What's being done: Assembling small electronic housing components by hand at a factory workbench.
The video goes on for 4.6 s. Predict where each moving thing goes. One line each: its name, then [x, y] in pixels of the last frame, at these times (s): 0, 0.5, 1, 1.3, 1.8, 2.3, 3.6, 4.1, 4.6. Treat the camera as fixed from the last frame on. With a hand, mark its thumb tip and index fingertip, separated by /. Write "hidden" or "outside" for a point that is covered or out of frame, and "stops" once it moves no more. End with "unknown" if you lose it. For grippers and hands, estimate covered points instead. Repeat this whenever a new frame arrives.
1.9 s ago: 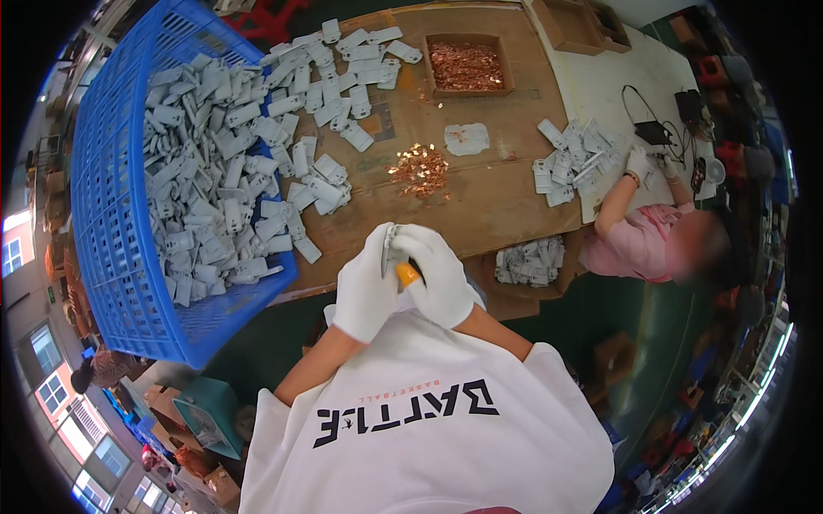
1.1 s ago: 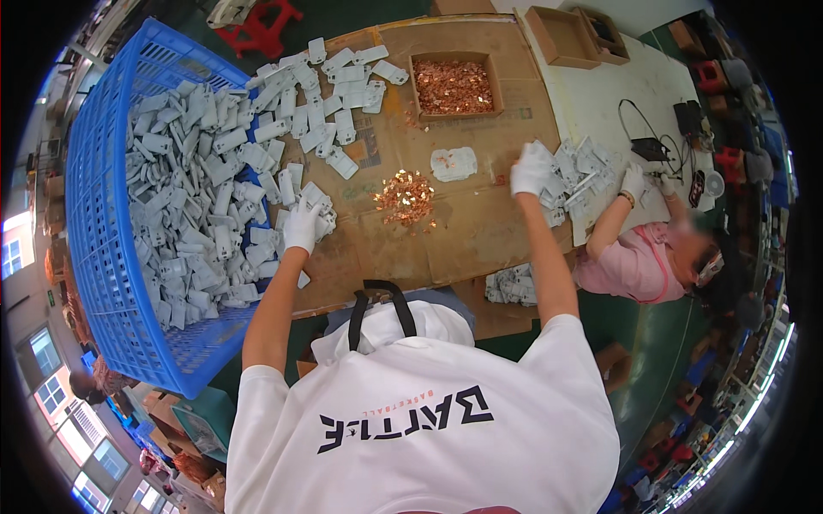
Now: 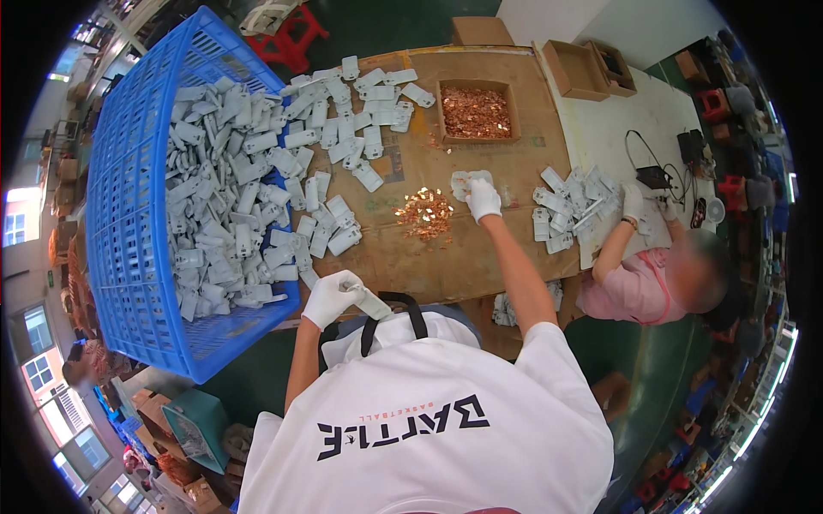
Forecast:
small orange-handled tool: hidden [407, 301] [396, 308] [403, 307] [420, 325] [421, 327] hidden hidden hidden
grey plastic housing: [370, 303] [396, 314] [392, 319] [402, 313] [415, 333] [410, 313] [411, 314] [408, 325] [429, 277]
left hand: [359, 292]/[358, 287] [390, 298]/[396, 295] [391, 290]/[398, 282] [397, 315]/[401, 289] [412, 324]/[425, 309] [410, 317]/[414, 309] [415, 324]/[420, 310] [409, 313]/[418, 305] [439, 272]/[446, 263]
right hand: [467, 195]/[465, 188] [406, 301]/[399, 293] [394, 306]/[396, 298] [403, 306]/[406, 292] [422, 321]/[428, 315] [420, 325]/[422, 312] [429, 329]/[417, 314] [417, 323]/[407, 302] [429, 283]/[429, 256]

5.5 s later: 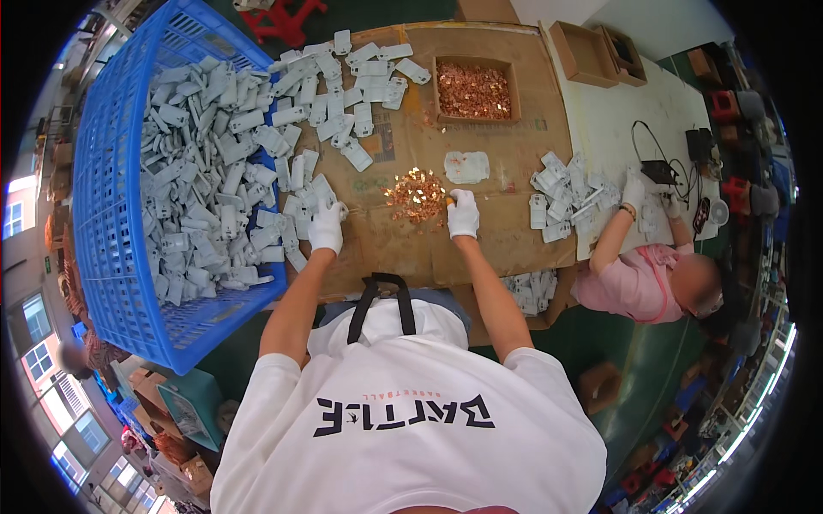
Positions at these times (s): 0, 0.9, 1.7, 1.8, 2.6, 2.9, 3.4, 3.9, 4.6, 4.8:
small orange-handled tool: [450, 200] hidden [326, 288] [325, 287] [354, 309] [358, 316] [325, 363] hidden hidden hidden
grey plastic housing: [327, 200] [349, 260] [317, 293] [315, 292] [350, 319] [353, 329] [312, 349] [323, 343] [454, 231] [540, 188]
left hand: [334, 221]/[340, 207] [347, 253]/[339, 235] [313, 302]/[304, 281] [313, 302]/[304, 281] [355, 324]/[338, 302] [352, 332]/[339, 311] [315, 354]/[309, 326] [329, 346]/[324, 322] [407, 244]/[411, 223] [351, 208]/[360, 189]
right hand: [450, 201]/[451, 194] [456, 185]/[454, 180] [322, 286]/[325, 269] [322, 286]/[326, 267] [349, 311]/[350, 307] [353, 318]/[353, 309] [330, 357]/[310, 344] [340, 357]/[324, 339] [449, 238]/[459, 215] [530, 198]/[546, 185]

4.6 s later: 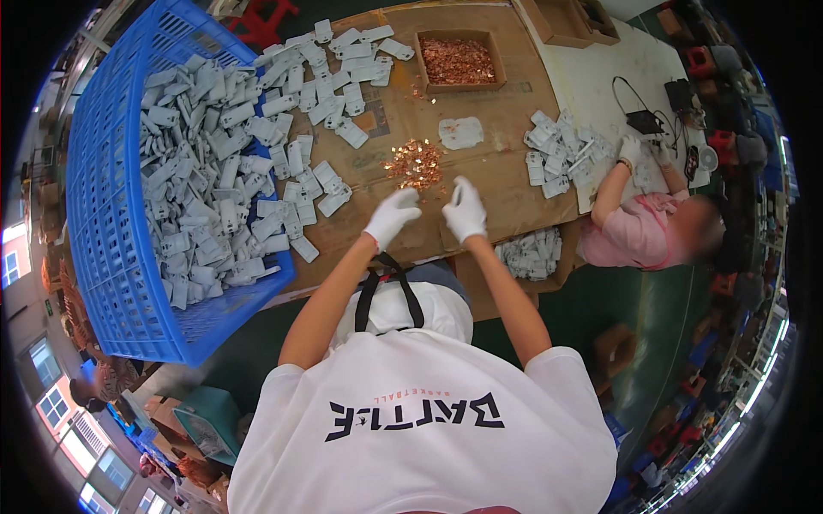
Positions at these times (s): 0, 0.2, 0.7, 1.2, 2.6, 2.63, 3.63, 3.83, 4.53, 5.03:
small orange-handled tool: hidden hidden hidden hidden [383, 190] [381, 192] [318, 264] [311, 265] [351, 274] [342, 290]
grey plastic housing: [457, 194] [533, 147] hidden hidden hidden hidden hidden hidden hidden hidden
grey plastic housing: hidden hidden hidden [368, 243] [339, 256] [339, 256] [318, 275] [311, 273] [350, 281] [343, 284]
left hand: [413, 212]/[413, 192] [351, 187]/[358, 167] [330, 187]/[328, 189] [364, 229]/[372, 230] [340, 255]/[325, 234] [341, 253]/[327, 234] [317, 269]/[308, 249] [311, 269]/[302, 252] [351, 286]/[337, 268] [350, 290]/[336, 270]
right hand: [453, 202]/[460, 179] [524, 157]/[538, 143] [443, 189]/[442, 184] [455, 192]/[455, 192] [387, 194]/[378, 190] [378, 204]/[369, 200] [320, 261]/[312, 255] [315, 263]/[308, 258] [344, 277]/[334, 263] [342, 289]/[329, 268]

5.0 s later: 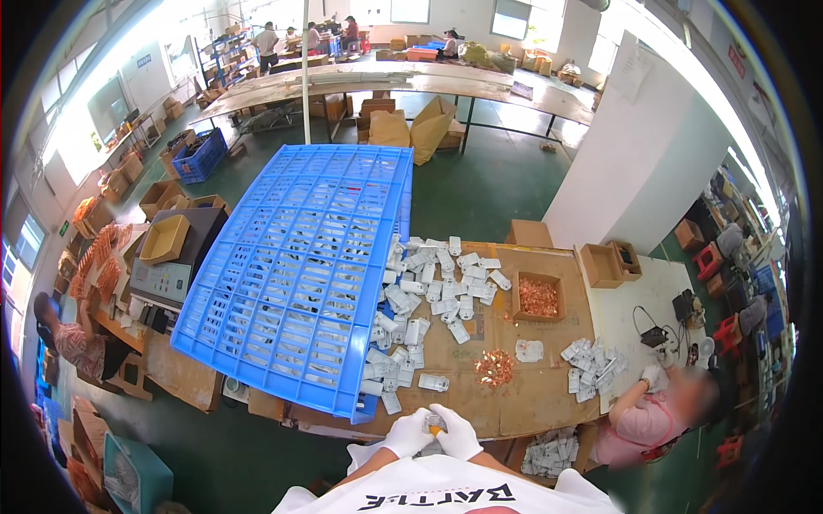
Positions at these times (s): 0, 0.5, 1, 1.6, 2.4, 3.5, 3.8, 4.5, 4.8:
small orange-handled tool: [436, 430] hidden hidden hidden hidden hidden hidden hidden [504, 380]
grey plastic housing: [435, 428] [430, 424] [428, 439] [427, 432] [425, 431] [534, 374] [594, 353] hidden hidden
grey plastic housing: [433, 382] [433, 382] [433, 382] [433, 382] [433, 382] [433, 382] [433, 382] [430, 392] [421, 400]
left hand: [437, 434]/[427, 418] [437, 432]/[433, 415] [433, 440]/[428, 427] [432, 435]/[429, 417] [429, 432]/[426, 419] [426, 411]/[427, 411] [395, 430]/[398, 430] [422, 401]/[429, 389] [420, 416]/[416, 401]
right hand: [436, 429]/[432, 411] [433, 434]/[423, 425] [433, 446]/[423, 438] [439, 438]/[427, 428] [428, 433]/[421, 425] [529, 382]/[533, 374] [579, 359]/[588, 355] [509, 391]/[509, 391] [505, 389]/[505, 390]

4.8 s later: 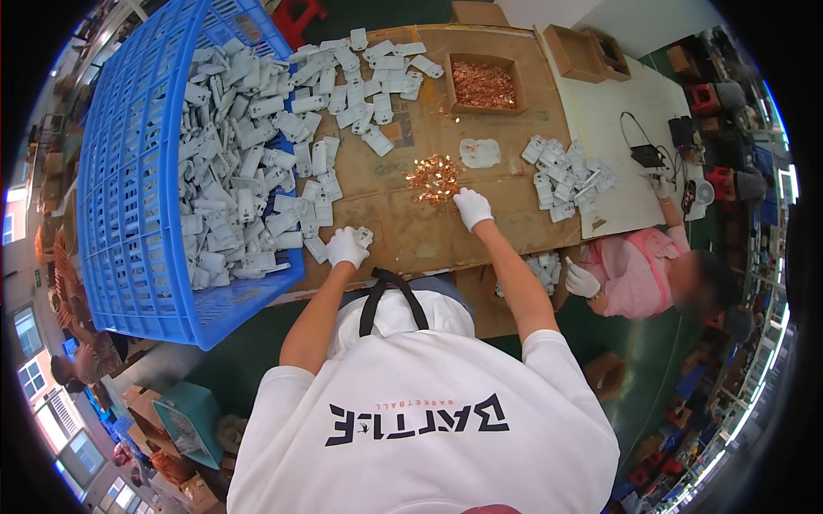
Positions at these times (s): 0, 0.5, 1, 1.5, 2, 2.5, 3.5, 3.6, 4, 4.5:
small orange-handled tool: [457, 191] [405, 228] [366, 250] [373, 250] [354, 270] [350, 285] [341, 344] [340, 344] hidden hidden
grey plastic housing: [356, 238] [350, 247] [354, 268] [353, 283] [347, 295] [336, 314] [312, 356] [309, 357] [310, 361] [315, 361]
left hand: [364, 253]/[356, 236] [357, 254]/[354, 235] [362, 258]/[357, 252] [354, 282]/[350, 277] [292, 244]/[292, 227] [297, 163]/[296, 147] [294, 165]/[287, 151] [290, 164]/[285, 151] [296, 153]/[293, 144] [299, 167]/[285, 159]
right hand: [459, 203]/[460, 203] [404, 229]/[402, 221] [367, 250]/[359, 242] [368, 251]/[360, 244] [354, 272]/[346, 271] [344, 285]/[332, 270] [346, 343]/[328, 341] [346, 344]/[326, 343] [345, 347]/[325, 349] [342, 348]/[330, 352]

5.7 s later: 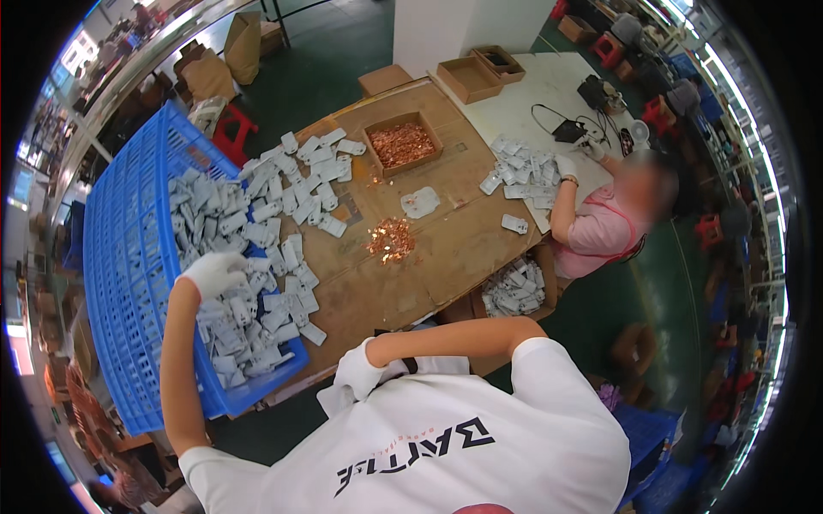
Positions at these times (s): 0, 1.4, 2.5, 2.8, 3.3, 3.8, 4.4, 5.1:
small orange-handled tool: hidden hidden [376, 285] [369, 330] [365, 334] [360, 337] [381, 330] [390, 356]
grey plastic housing: hidden [306, 308] [367, 320] [369, 341] [368, 355] [360, 345] [381, 337] [385, 350]
left hand: [241, 277]/[240, 268] [324, 306]/[321, 306] [360, 304]/[363, 307] [353, 321]/[365, 320] [361, 345]/[359, 349] [352, 341]/[347, 332] [373, 320]/[373, 316] [383, 336]/[388, 331]
right hand: [357, 399]/[350, 388] [412, 224]/[412, 225] [376, 286]/[369, 281] [371, 331]/[364, 325] [366, 346]/[360, 339] [358, 337]/[359, 329] [381, 327]/[369, 314] [393, 350]/[385, 344]

